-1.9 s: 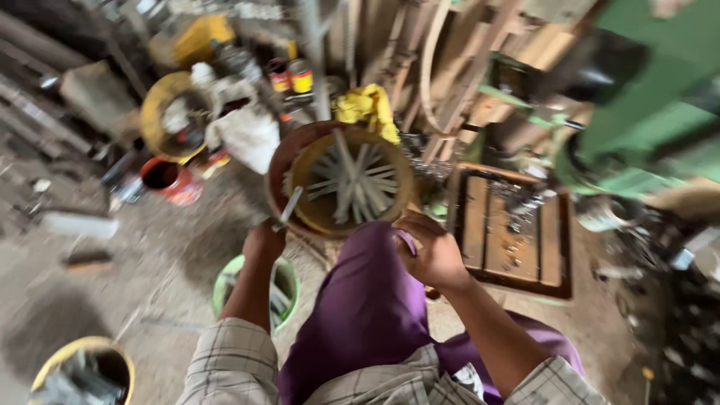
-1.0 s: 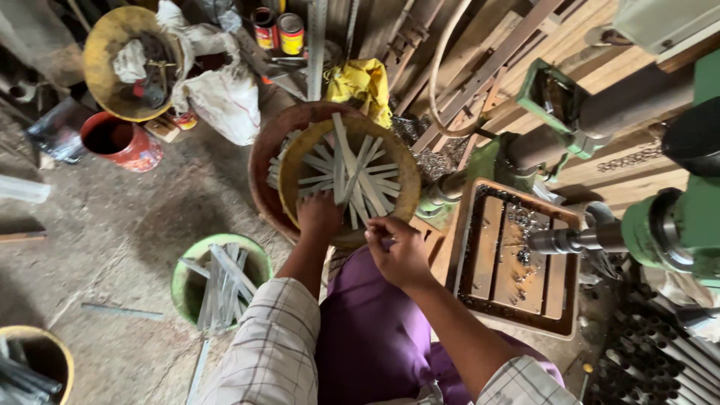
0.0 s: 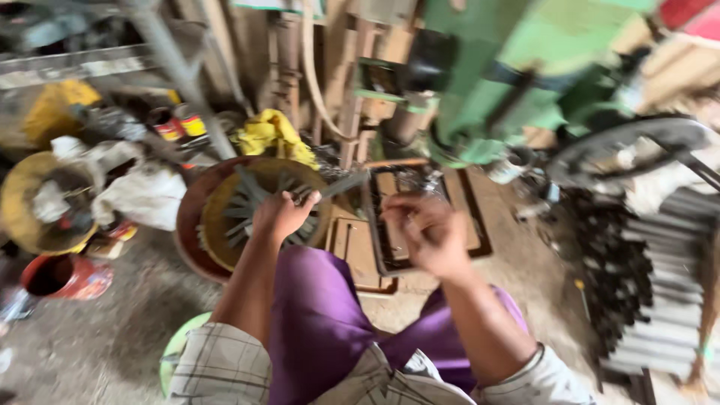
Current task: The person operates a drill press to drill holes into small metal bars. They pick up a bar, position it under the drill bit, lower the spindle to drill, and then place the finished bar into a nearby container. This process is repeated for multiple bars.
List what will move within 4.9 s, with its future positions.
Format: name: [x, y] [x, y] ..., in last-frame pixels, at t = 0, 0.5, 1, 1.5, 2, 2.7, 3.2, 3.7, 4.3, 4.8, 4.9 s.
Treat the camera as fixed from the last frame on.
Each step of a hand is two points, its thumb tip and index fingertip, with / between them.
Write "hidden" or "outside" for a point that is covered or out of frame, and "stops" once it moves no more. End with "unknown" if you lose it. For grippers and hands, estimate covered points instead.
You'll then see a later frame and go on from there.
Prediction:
flat metal bar: [315, 196] [349, 209] [349, 212] [350, 213] [351, 212] [353, 210] [351, 212] [348, 213] [347, 213] [339, 218] [335, 207]
drill press feed wheel with lever handles: [630, 152] [630, 152] [628, 149] [620, 149] [615, 149] [600, 146] [603, 147] [609, 149] [612, 155] [616, 149] [620, 149]
left hand: [316, 196]/[292, 205] [361, 214]/[346, 213] [364, 217]/[347, 213] [364, 217]/[347, 213] [365, 217]/[349, 212] [364, 216]/[361, 208] [363, 216]/[361, 211] [361, 218]/[357, 212] [360, 218]/[356, 212] [345, 222]/[347, 218] [331, 214]/[336, 209]
right hand: [399, 214]/[396, 213] [718, 177]/outside [660, 187]/[666, 191] [627, 198]/[622, 204] [573, 189]/[565, 194] [569, 181]/[575, 207] [566, 181]/[569, 202] [566, 182]/[562, 201] [550, 187]/[548, 190] [596, 199]/[600, 220] [596, 199]/[601, 223]

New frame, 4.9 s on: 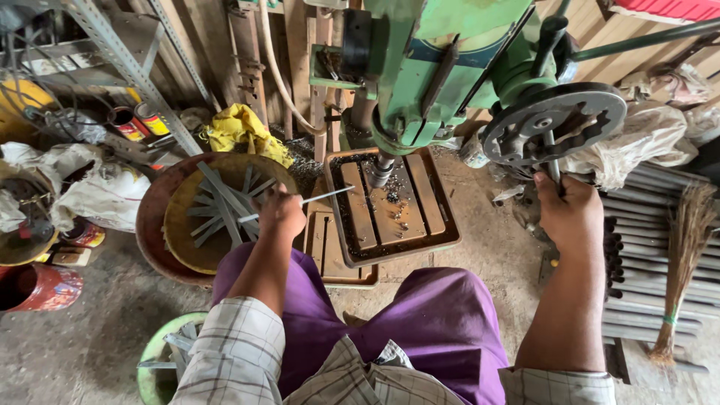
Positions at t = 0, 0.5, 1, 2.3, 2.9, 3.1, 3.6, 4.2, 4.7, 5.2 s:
flat metal bar: [296, 204] [295, 180] [310, 216] [317, 210] [318, 207] [318, 206] [316, 205] [315, 205] [256, 215] [135, 347]
left hand: [292, 211]/[298, 206] [299, 185]/[305, 178] [325, 219]/[328, 209] [327, 210]/[330, 202] [331, 211]/[329, 202] [331, 210]/[331, 201] [330, 207]/[330, 199] [328, 208]/[328, 199] [266, 215]/[263, 211] [147, 339]/[130, 340]
right hand: [538, 176]/[546, 199] [534, 176]/[542, 198] [528, 176]/[535, 196] [524, 170]/[524, 191] [521, 163]/[526, 183] [519, 159]/[524, 180] [516, 157]/[513, 172] [529, 179]/[529, 190] [476, 207]/[478, 200] [232, 264]/[226, 246]

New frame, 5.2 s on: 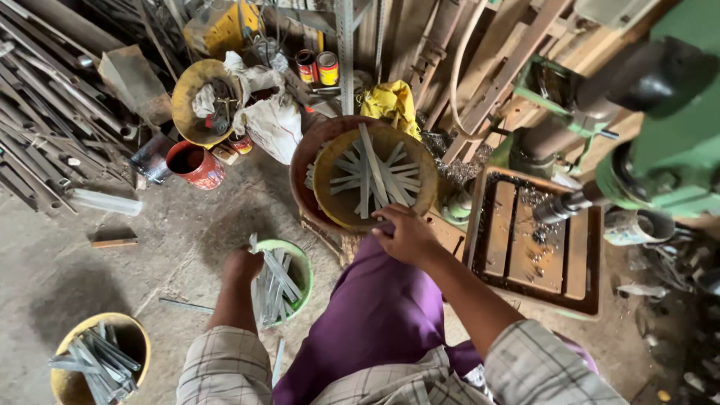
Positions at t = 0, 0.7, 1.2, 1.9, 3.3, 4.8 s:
flat metal bar: [364, 187] [362, 165] [356, 175] [471, 211] [507, 221] [503, 219]
left hand: [264, 251]/[251, 244] [362, 202]/[359, 203] [353, 197]/[352, 202] [433, 207]/[434, 191] [457, 217]/[460, 209] [471, 220]/[475, 212]
right hand: [375, 232]/[375, 213] [393, 222]/[397, 218] [391, 223]/[394, 218] [541, 257]/[540, 238] outside outside

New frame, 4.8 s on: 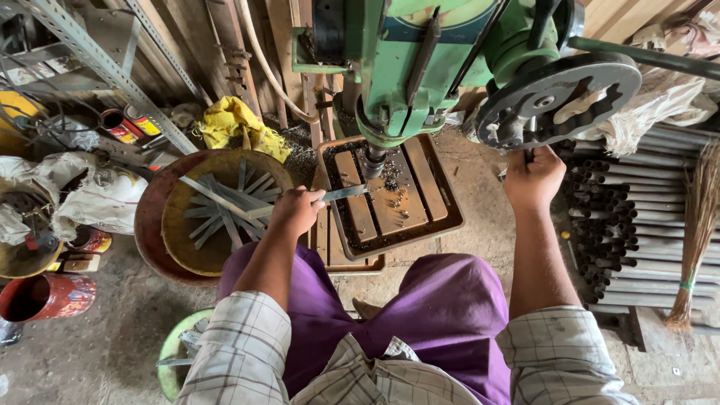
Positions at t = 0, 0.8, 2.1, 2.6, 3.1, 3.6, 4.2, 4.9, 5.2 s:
drill press feed wheel with lever handles: [556, 101] [558, 105] [563, 105] [569, 107] stops
left hand: [321, 202]/[323, 193] [319, 204]/[321, 192] [328, 205]/[316, 209] [335, 197]/[322, 199] [334, 198]/[322, 206] [334, 197]/[322, 203] [334, 197]/[321, 206] [329, 206]/[318, 195] [324, 207]/[320, 197]
right hand: [515, 142]/[519, 155] [540, 159]/[546, 175] [539, 164]/[549, 170] [534, 163]/[542, 170] [530, 163]/[536, 166] [528, 160]/[534, 164] [528, 162]/[533, 165] [528, 146]/[527, 160] [529, 146]/[530, 158]

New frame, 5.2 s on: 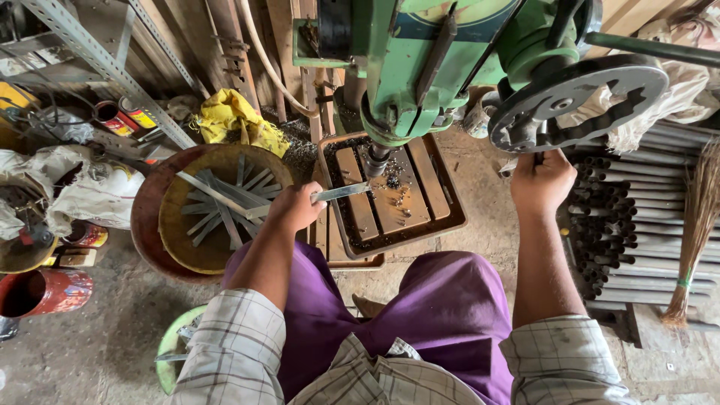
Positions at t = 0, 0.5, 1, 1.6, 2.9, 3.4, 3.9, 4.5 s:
flat metal bar: [308, 199] [309, 198] [307, 198] [240, 226] hidden hidden hidden hidden
flat metal bar: hidden hidden hidden hidden [214, 228] [234, 195] [310, 203] [312, 203]
drill press feed wheel with lever handles: [576, 104] [571, 105] [575, 106] [561, 106] [561, 106] [561, 106] [567, 101] [584, 109]
left hand: [323, 205]/[319, 194] [324, 203]/[320, 196] [321, 201]/[317, 196] [253, 225]/[248, 216] [223, 242]/[225, 252] [231, 198]/[231, 193] [330, 196]/[320, 197] [333, 197]/[323, 200]
right hand: [532, 145]/[532, 158] [532, 147]/[527, 161] [521, 154]/[528, 162] [402, 202]/[400, 193] [242, 231]/[238, 216] [304, 221]/[296, 200] [699, 153]/[700, 135] [571, 166]/[569, 176]

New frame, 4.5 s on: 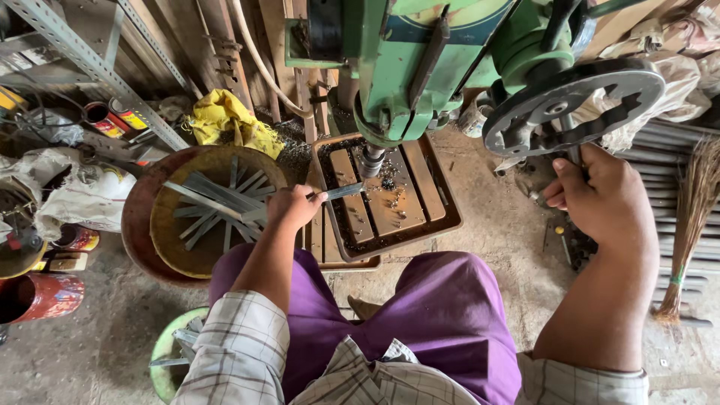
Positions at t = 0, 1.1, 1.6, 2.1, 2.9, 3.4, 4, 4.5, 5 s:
flat metal bar: [304, 201] [304, 201] [304, 198] [303, 197] [303, 204] [258, 180] [294, 213] [303, 190] [258, 185]
drill press feed wheel with lever handles: [570, 107] [554, 107] [540, 101] [539, 103] [548, 100] [544, 99] [540, 108] [547, 110] [548, 108]
left hand: [325, 196]/[315, 198] [323, 205]/[319, 198] [323, 201]/[319, 192] [323, 200]/[319, 194] [314, 208]/[317, 198] [266, 180]/[272, 182] [296, 224]/[307, 211] [307, 193]/[313, 186] [259, 182]/[260, 181]
right hand: [557, 163]/[555, 173] [524, 144]/[520, 155] [520, 138]/[520, 144] [517, 134]/[515, 147] [548, 160]/[552, 163] [546, 158]/[551, 163] [594, 141]/[618, 124] [585, 148]/[605, 128] [574, 154]/[588, 140]

